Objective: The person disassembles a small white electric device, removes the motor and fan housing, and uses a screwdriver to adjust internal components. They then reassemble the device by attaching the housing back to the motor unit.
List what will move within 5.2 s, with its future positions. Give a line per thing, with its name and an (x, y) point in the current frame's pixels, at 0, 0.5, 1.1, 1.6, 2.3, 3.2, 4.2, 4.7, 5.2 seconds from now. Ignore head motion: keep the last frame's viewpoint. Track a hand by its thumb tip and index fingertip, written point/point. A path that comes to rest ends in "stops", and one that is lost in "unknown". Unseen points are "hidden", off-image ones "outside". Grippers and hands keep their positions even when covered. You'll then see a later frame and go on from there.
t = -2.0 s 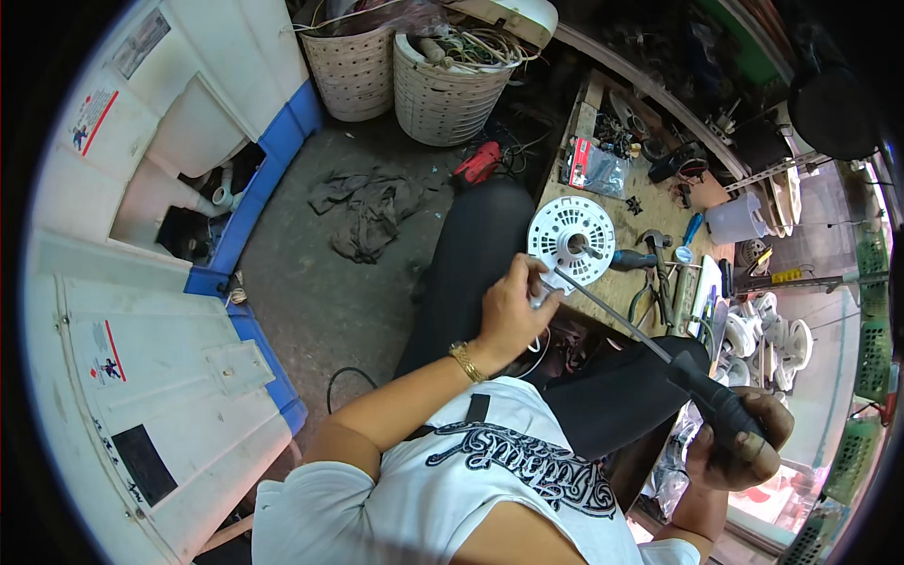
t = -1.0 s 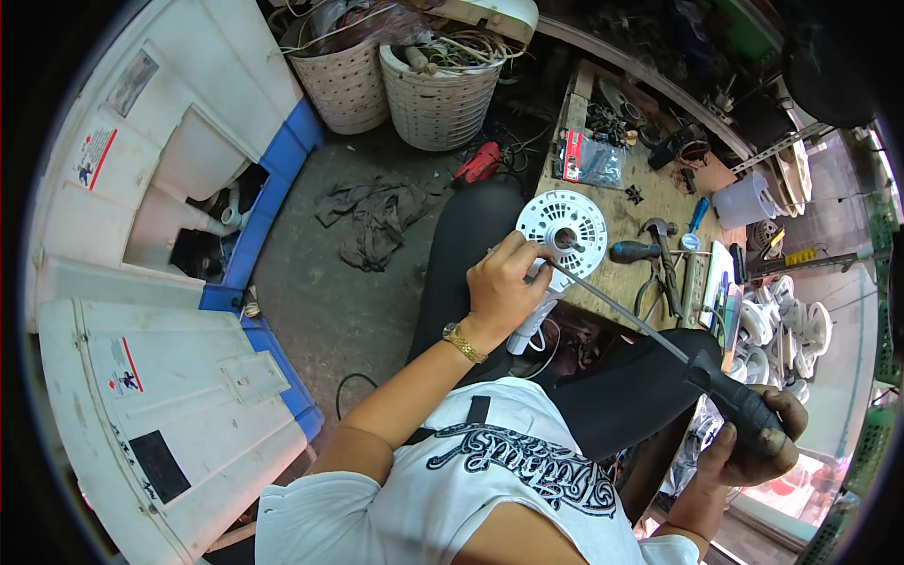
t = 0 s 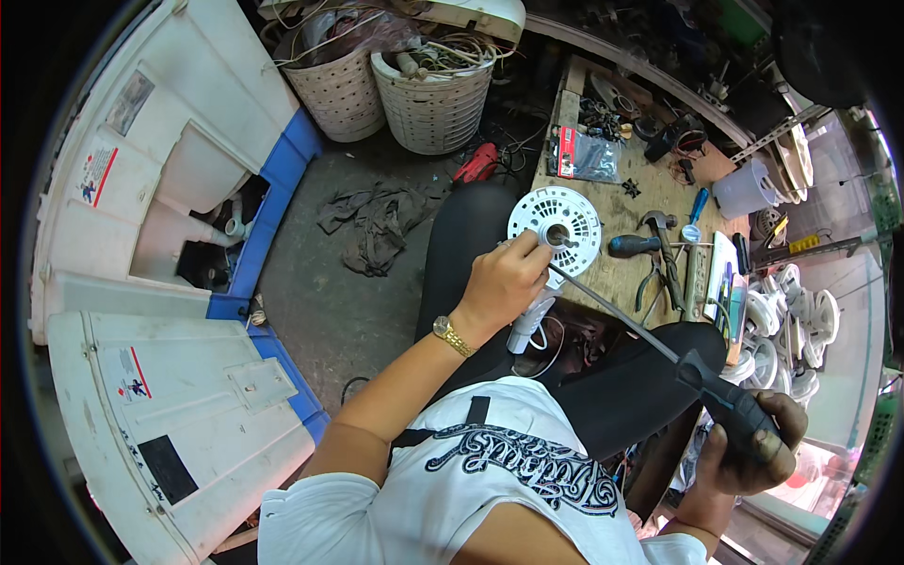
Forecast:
white fan motor assembly: (554, 233) (552, 233) (554, 235) (553, 234) (533, 241) (533, 241) (558, 232) stops
long screwdriver with black and teal handle: (692, 371) (694, 353) (614, 351) (464, 338) (352, 400) (383, 380) (331, 375) (576, 344) (568, 329)
left hand: (542, 268)/(540, 261) (539, 265)/(536, 257) (531, 262)/(531, 252) (535, 263)/(533, 248) (636, 420)/(661, 344) (617, 397)/(660, 326) (571, 257)/(562, 216) (568, 248)/(556, 217) (564, 248)/(548, 218)
right hand: (710, 425)/(764, 436) (714, 404)/(766, 412) (690, 390)/(739, 398) (662, 374)/(700, 377) (660, 444)/(613, 414) (657, 457)/(624, 406) (620, 427)/(563, 394) (592, 449)/(561, 432) (582, 394)/(582, 377)

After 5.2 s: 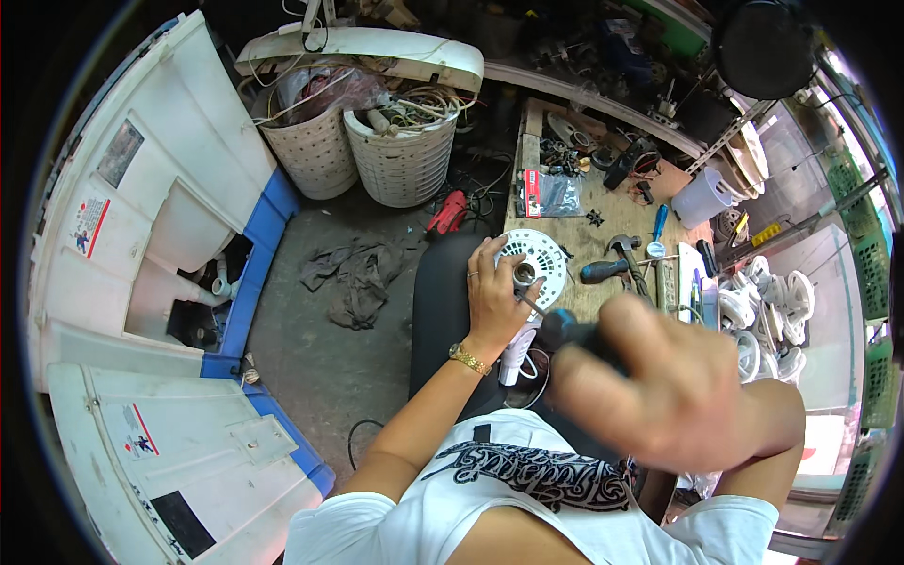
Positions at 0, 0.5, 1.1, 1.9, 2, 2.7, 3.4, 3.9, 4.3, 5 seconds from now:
white fan motor assembly: (531, 271) (515, 272) (530, 253) (538, 259) (538, 260) (546, 266) (535, 278) (542, 264) (542, 266) (529, 271)
long screwdriver with black and teal handle: (558, 328) (666, 297) (595, 262) (577, 278) stops
small round white plastic cap: (655, 250) (655, 250) (655, 250) (655, 250) (645, 241) (547, 199) (484, 196) (471, 218) (462, 231) (696, 270)
left hand: (539, 284)/(522, 259) (513, 276)/(494, 258) (515, 250)/(498, 234) (523, 253)/(507, 237) (523, 263)/(505, 241) (534, 289)/(512, 256) (537, 290)/(516, 261) (534, 302)/(522, 273) (529, 301)/(513, 275) (513, 299)/(491, 281)
right hand: (575, 397)/(572, 380) (678, 333)/(697, 316) (597, 286)/(615, 284) (651, 234)/(659, 238) (637, 238)/(647, 242) (555, 210)/(552, 195) (508, 184)/(484, 183) (446, 244)/(447, 237) (455, 254)/(448, 229) (696, 227)/(710, 216)

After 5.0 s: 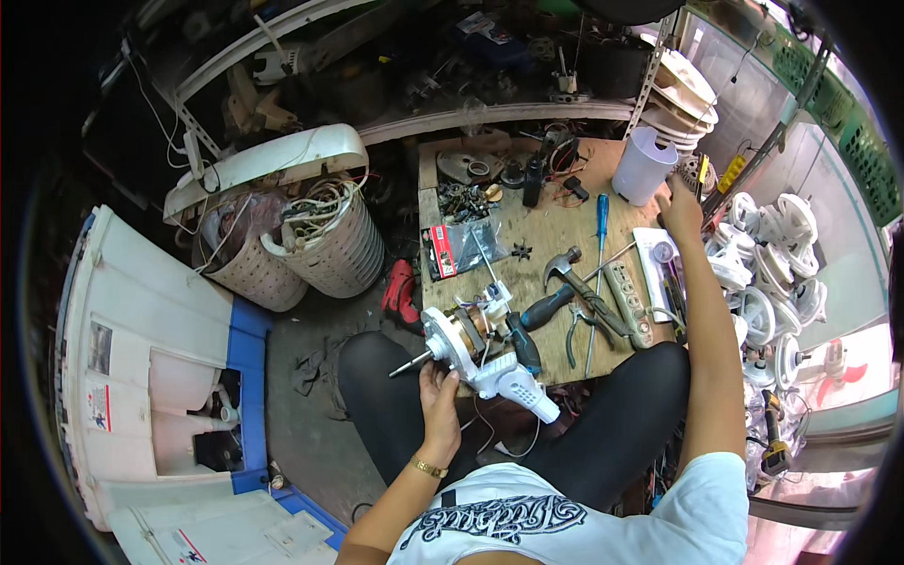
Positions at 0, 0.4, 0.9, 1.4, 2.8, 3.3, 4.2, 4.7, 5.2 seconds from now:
white fan motor assembly: (468, 333) (469, 331) (447, 355) (447, 355) (447, 355) (447, 355) (472, 333) (463, 315) (441, 321)
white cylindrical motor housing: (644, 167) (651, 146) (556, 304) (573, 326) (649, 313) (729, 253) (693, 255) (663, 276) (638, 296)
left hand: (456, 369)/(439, 352) (465, 389)/(450, 374) (506, 323)/(473, 257) (477, 320)/(520, 301) (564, 320)/(580, 324) (576, 253)/(577, 252) (451, 361)/(416, 352) (478, 321)/(420, 323) (424, 324)/(417, 303)
right hand: (658, 199)/(670, 179) (661, 168)/(668, 161) (602, 347)/(599, 338) (662, 376)/(644, 256) (668, 397)/(693, 317) (762, 322)/(748, 279) (743, 315)/(720, 272) (726, 322)/(699, 284) (699, 333)/(685, 292)

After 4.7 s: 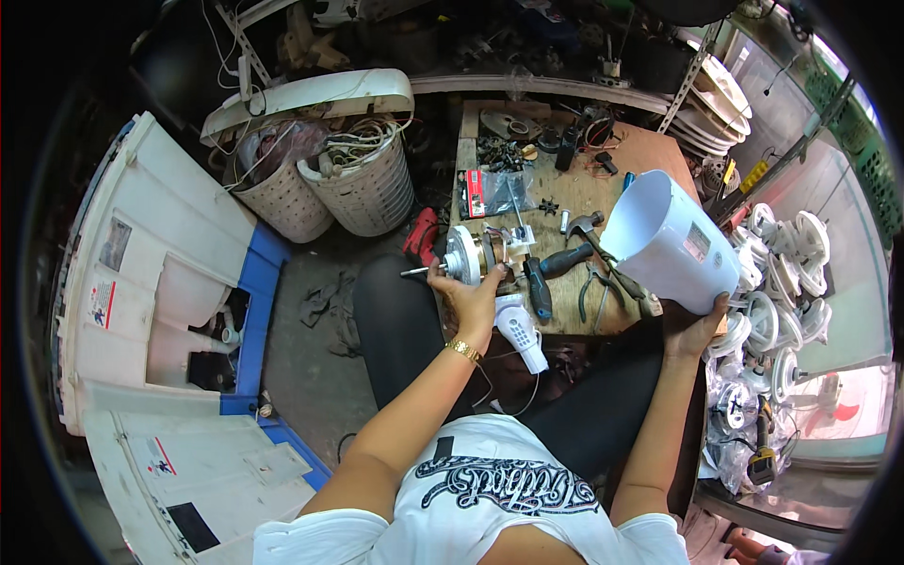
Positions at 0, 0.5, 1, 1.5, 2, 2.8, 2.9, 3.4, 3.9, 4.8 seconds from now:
white fan motor assembly: (480, 253) (461, 248) (348, 269) (350, 282) (351, 299) (374, 337) (375, 336) (381, 331) (370, 340) (365, 325)
white cylindrical motor housing: (671, 243) (646, 254) (470, 235) (469, 245) (449, 270) (492, 316) (495, 321) (517, 299) (551, 208) (477, 230)
left hand: (492, 265)/(435, 261) (443, 252)/(438, 236) (319, 296)/(341, 267) (333, 309)/(346, 284) (344, 326)/(349, 300) (374, 365)/(355, 336) unknown
right hand: (727, 294)/(704, 261) (700, 295)/(690, 264) (534, 270)/(567, 182) (527, 258)/(543, 199) (499, 286)/(517, 224) (545, 344)/(541, 308) (543, 360)/(541, 322) (571, 318)/(563, 297) (573, 227)/(609, 194) (399, 340)/(389, 291)

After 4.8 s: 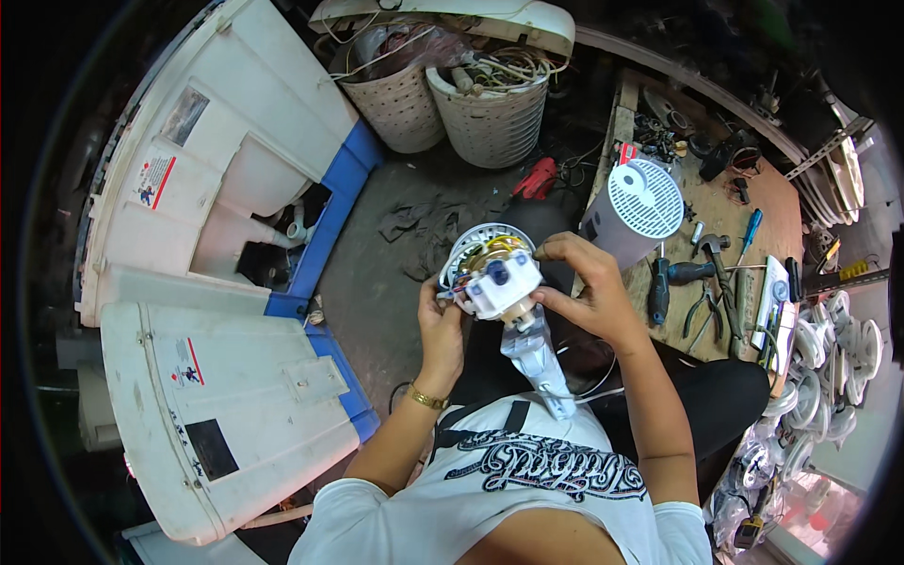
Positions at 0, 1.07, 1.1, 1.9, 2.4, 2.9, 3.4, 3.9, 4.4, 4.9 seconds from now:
white fan motor assembly: (493, 274) (514, 268) (514, 267) (514, 266) (509, 268) (528, 264) stops
long screwdriver with black and teal handle: (660, 270) (660, 270) (660, 270) (660, 270) (664, 268) (797, 325) (731, 422) (723, 411) (717, 413) (715, 406)
left hand: (461, 290)/(453, 270) (505, 318)/(493, 316) (508, 320)/(496, 317) (521, 315)/(504, 320) (517, 313)/(491, 285) (527, 312)/(500, 279) (538, 309)/(510, 280) stops
right hand: (533, 305)/(537, 248) (524, 297)/(545, 222) (522, 298)/(544, 222) (520, 306)/(548, 234) (653, 292)/(678, 265) (808, 374)/(827, 369) (759, 476)/(796, 479) (754, 466)/(793, 472) (746, 492)/(800, 463) (773, 498)/(803, 415)

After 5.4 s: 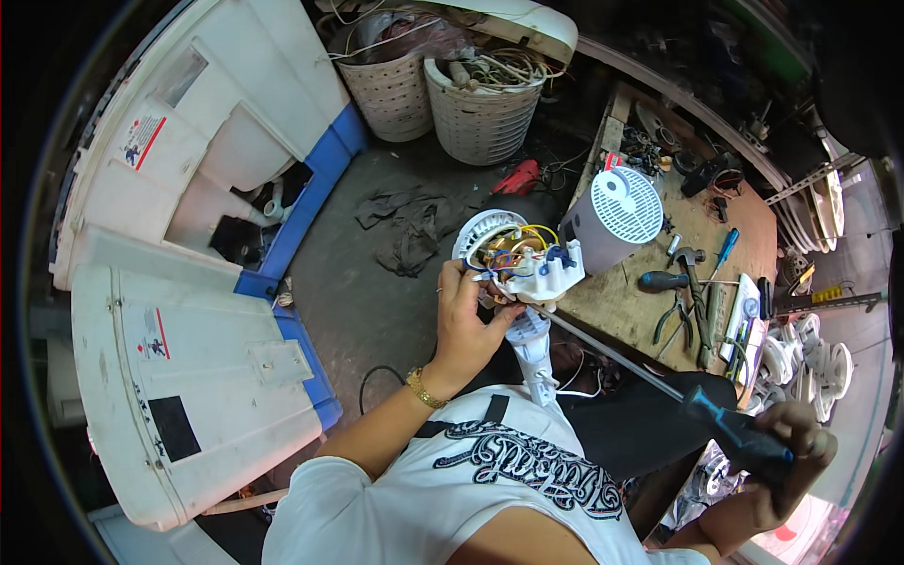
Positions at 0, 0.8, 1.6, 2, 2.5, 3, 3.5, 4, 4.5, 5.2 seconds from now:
long screwdriver with black and teal handle: (696, 404) (708, 369) (690, 394) (679, 397) (656, 422) (669, 426) (686, 392) (684, 389) (693, 377) (699, 368)
left hand: (517, 307)/(494, 276) (520, 298)/(487, 275) (517, 294)/(466, 257) (521, 308)/(500, 292) (531, 305)/(526, 301) (540, 307)/(534, 301) (539, 300)/(501, 280) (548, 298)/(505, 260) (551, 296)/(513, 254) (551, 295)/(514, 254)
right hand: (765, 481)/(800, 421) (634, 366)/(647, 331) (621, 374)/(638, 357) (594, 372)/(641, 364) (573, 395)/(625, 375) (686, 537)/(776, 524) (744, 457)/(762, 463) (750, 450)/(760, 416) (752, 470)/(787, 397) (797, 441)/(811, 347)

